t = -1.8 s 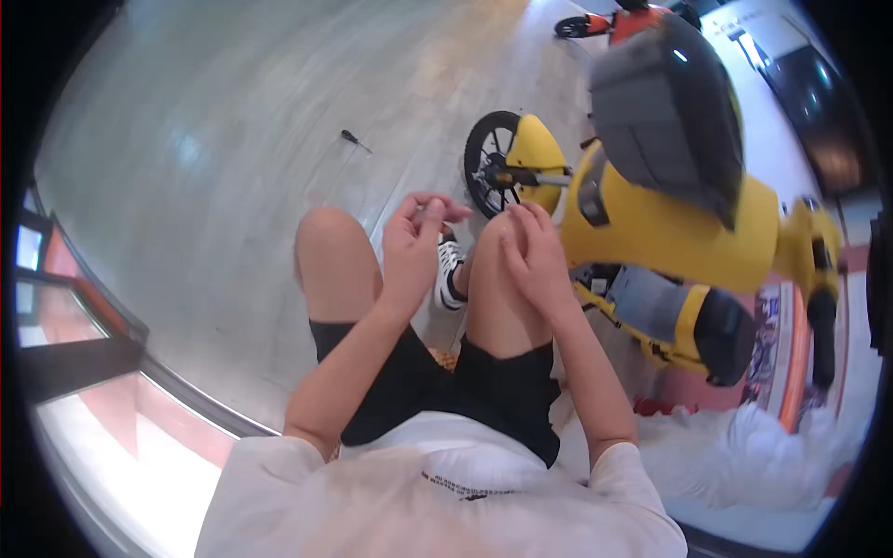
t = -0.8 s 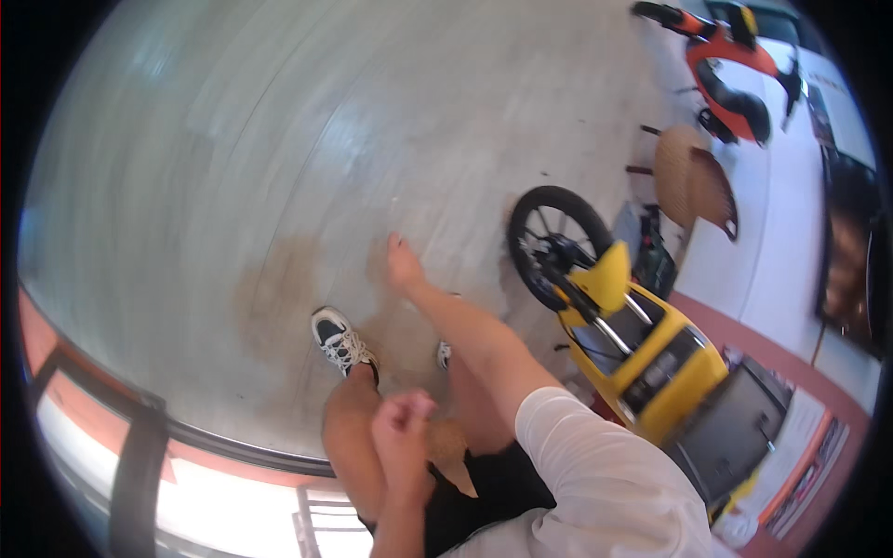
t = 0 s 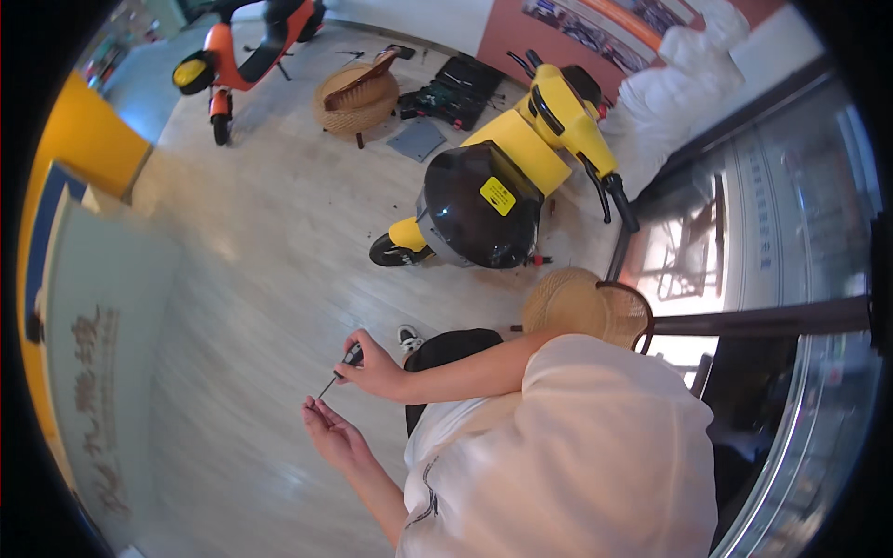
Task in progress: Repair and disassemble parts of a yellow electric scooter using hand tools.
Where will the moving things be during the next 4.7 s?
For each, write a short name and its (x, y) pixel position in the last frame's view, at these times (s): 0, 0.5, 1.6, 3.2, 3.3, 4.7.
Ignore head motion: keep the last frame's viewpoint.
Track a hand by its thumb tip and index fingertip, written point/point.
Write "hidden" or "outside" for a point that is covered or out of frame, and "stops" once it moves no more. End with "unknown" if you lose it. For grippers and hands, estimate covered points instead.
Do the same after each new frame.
black-handled screwdriver: (343, 368) (291, 291) (534, 210) (560, 186) (561, 187) (553, 170)
small dark screw: (317, 400) (249, 313) hidden (544, 164) (545, 164) (549, 157)
left hand: (300, 414)/(305, 401) (230, 317)/(245, 310) (533, 173)/(529, 178) (544, 155)/(546, 165) stops
right hand: (336, 368)/(344, 352) (284, 300)/(307, 286) (511, 226)/(519, 229) (533, 205)/(537, 210) (534, 204)/(539, 209) (530, 180)/(533, 182)

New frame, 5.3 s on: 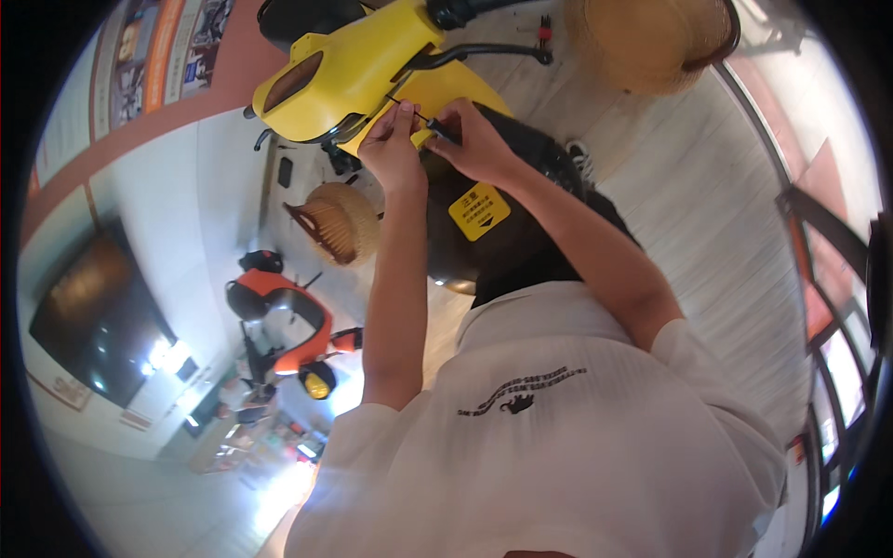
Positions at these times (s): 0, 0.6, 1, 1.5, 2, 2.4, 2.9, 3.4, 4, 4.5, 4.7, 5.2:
left hand: (411, 103)/(410, 101) (406, 109)/(407, 109) (406, 105)/(404, 104) (409, 108)/(410, 109) (412, 107)/(414, 108) (416, 105)/(419, 106) (422, 111)/(424, 113) (416, 104)/(420, 102) (409, 104)/(412, 103) (408, 101)/(411, 102) (408, 99)/(410, 101) (382, 104)/(390, 94)
right hand: (439, 127)/(445, 120) (427, 128)/(431, 128) (432, 139)/(443, 117) (432, 151)/(440, 136) (441, 148)/(449, 130) (443, 141)/(450, 127) (431, 149)/(444, 126) (439, 136)/(455, 123) (444, 142)/(448, 125) stops

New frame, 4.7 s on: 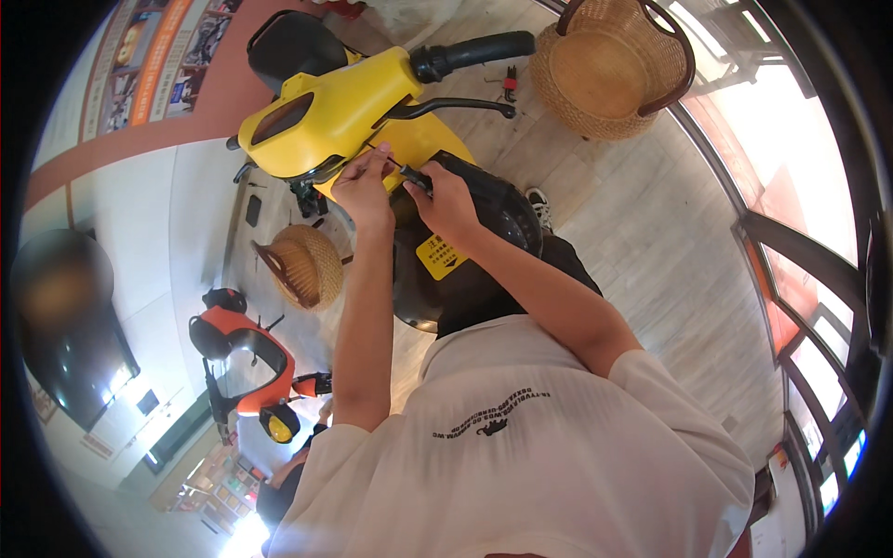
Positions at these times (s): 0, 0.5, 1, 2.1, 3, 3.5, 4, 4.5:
black-handled screwdriver: (405, 170) (405, 171) (413, 175) (395, 175) (400, 168) (385, 148) (379, 147) (380, 140)
small dark screw: hidden hidden hidden hidden (367, 139) (349, 123) hidden hidden
left hand: (381, 146)/(383, 148) (357, 150)/(365, 140) (358, 149)/(367, 140) (360, 151)/(363, 145) (385, 157)/(370, 156) (378, 133)/(378, 129) (382, 138)/(387, 133) (384, 132)/(388, 136)
right hand: (411, 186)/(421, 174) (415, 186)/(416, 173) (421, 189)/(424, 172) (403, 189)/(405, 181) (418, 190)/(419, 173) (395, 153)/(388, 141) (363, 147)/(358, 132) (342, 152)/(339, 134)

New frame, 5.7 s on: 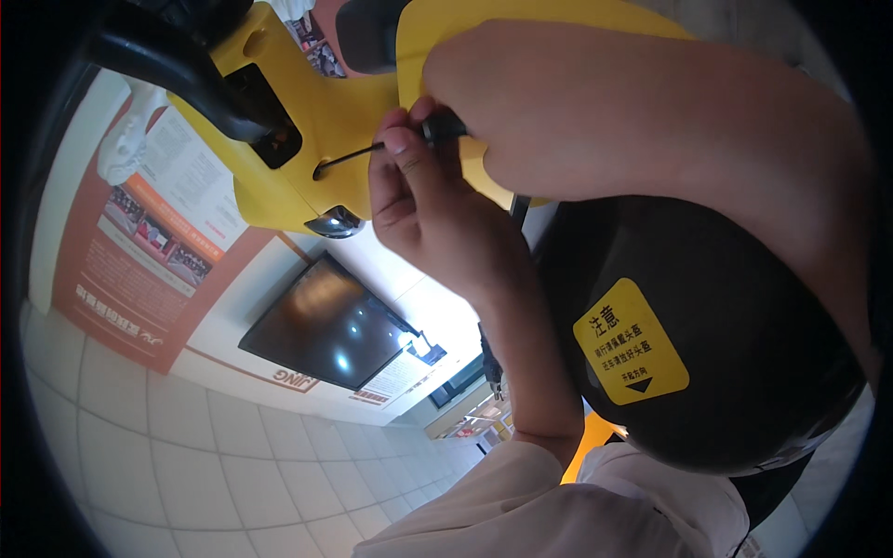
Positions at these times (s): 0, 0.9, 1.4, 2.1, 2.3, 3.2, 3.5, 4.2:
black-handled screwdriver: (423, 131) (440, 112) (407, 130) (403, 140) (388, 152) (406, 157) (414, 150) (417, 156)
left hand: (378, 140)/(403, 122) (411, 110)/(407, 109) (398, 130)/(411, 111) (347, 139)/(405, 108) (347, 158)/(381, 120) (372, 160)/(376, 131) (390, 158)/(381, 127) (396, 170)/(388, 136)
right hand: (383, 160)/(370, 130) (376, 161)/(371, 123) (382, 153)/(383, 110) (368, 172)/(379, 120) (367, 197)/(379, 149) (441, 153)/(459, 138) (444, 148)/(479, 157) (415, 113)/(465, 147)

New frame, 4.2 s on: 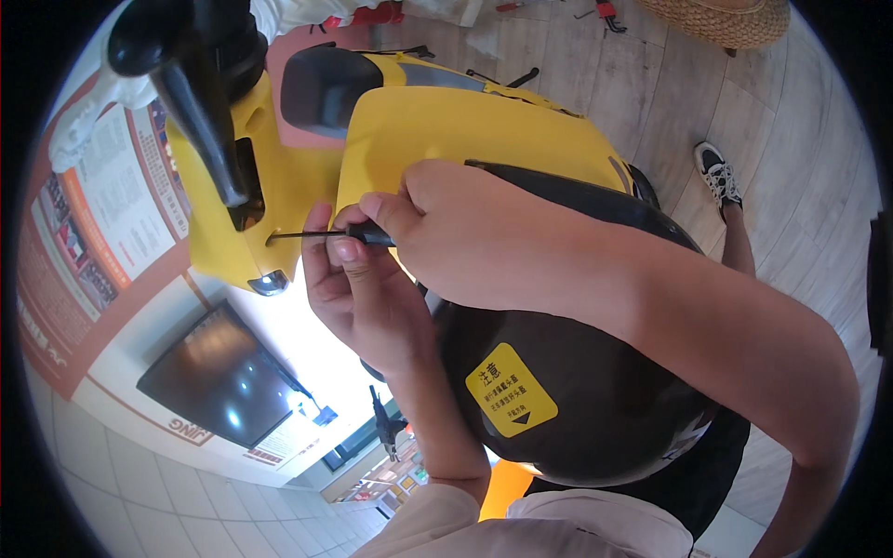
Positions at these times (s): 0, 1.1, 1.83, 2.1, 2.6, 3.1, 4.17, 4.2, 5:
black-handled screwdriver: (354, 233) (358, 230) (361, 227) (367, 230) (371, 227) (368, 230) (361, 230) (360, 231) (380, 202)
left hand: (335, 243)/(329, 210) (298, 241)/(320, 207) (272, 253)/(283, 226) (279, 249)/(293, 226) (283, 247)/(294, 224) (285, 247)/(295, 219) (278, 255)/(290, 225) stops
right hand: (364, 199)/(394, 230) (379, 222)/(419, 232) (384, 236)/(408, 210) (391, 247)/(411, 229) (399, 236)/(418, 228) (373, 234)/(400, 228) (395, 229)/(422, 231) (396, 233)/(419, 231) (426, 209)/(437, 183)

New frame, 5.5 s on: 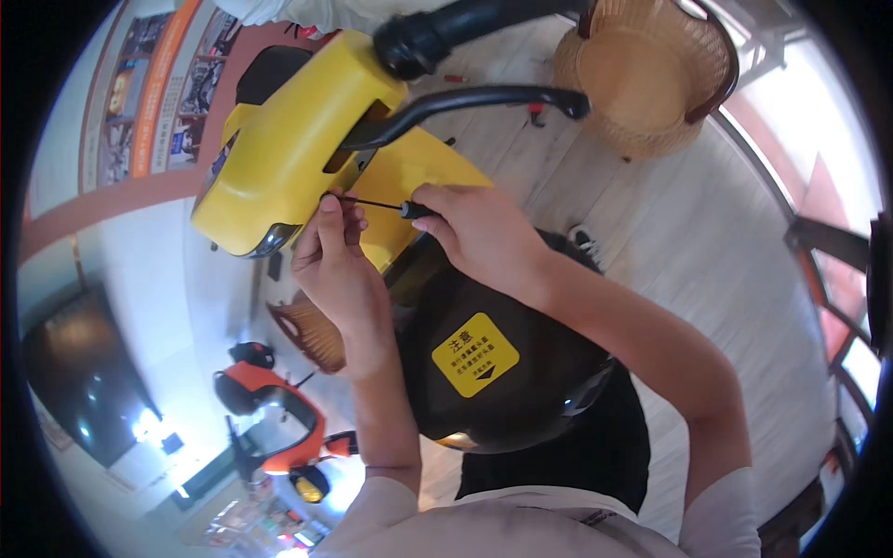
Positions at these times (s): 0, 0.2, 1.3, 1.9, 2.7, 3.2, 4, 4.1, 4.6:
black-handled screwdriver: (406, 209) (401, 204) (442, 198) (671, 225) (661, 266) (655, 284) hidden hidden hidden
yellow scooter handlebar with black grips: (286, 151) (286, 151) (286, 151) (286, 151) (291, 151) (321, 146) (306, 97) (304, 90) (347, 79)
small dark screw: (338, 197) hidden hidden hidden hidden hidden hidden (489, 98) (460, 131)
left hand: (328, 200)/(344, 193) (339, 192)/(353, 185) (376, 193)/(380, 183) (546, 233)/(553, 216) (607, 227)/(605, 220) (625, 230)/(619, 228) (485, 108)/(491, 102) (489, 103)/(495, 97) (465, 131)/(468, 122)
right hand: (428, 218)/(434, 204) (420, 212)/(421, 199) (438, 187)/(434, 185) (687, 237)/(656, 219) (451, 47)/(353, 24) (410, 22)/(320, 34) (354, 51)/(298, 46) (381, 49)/(320, 40) outside

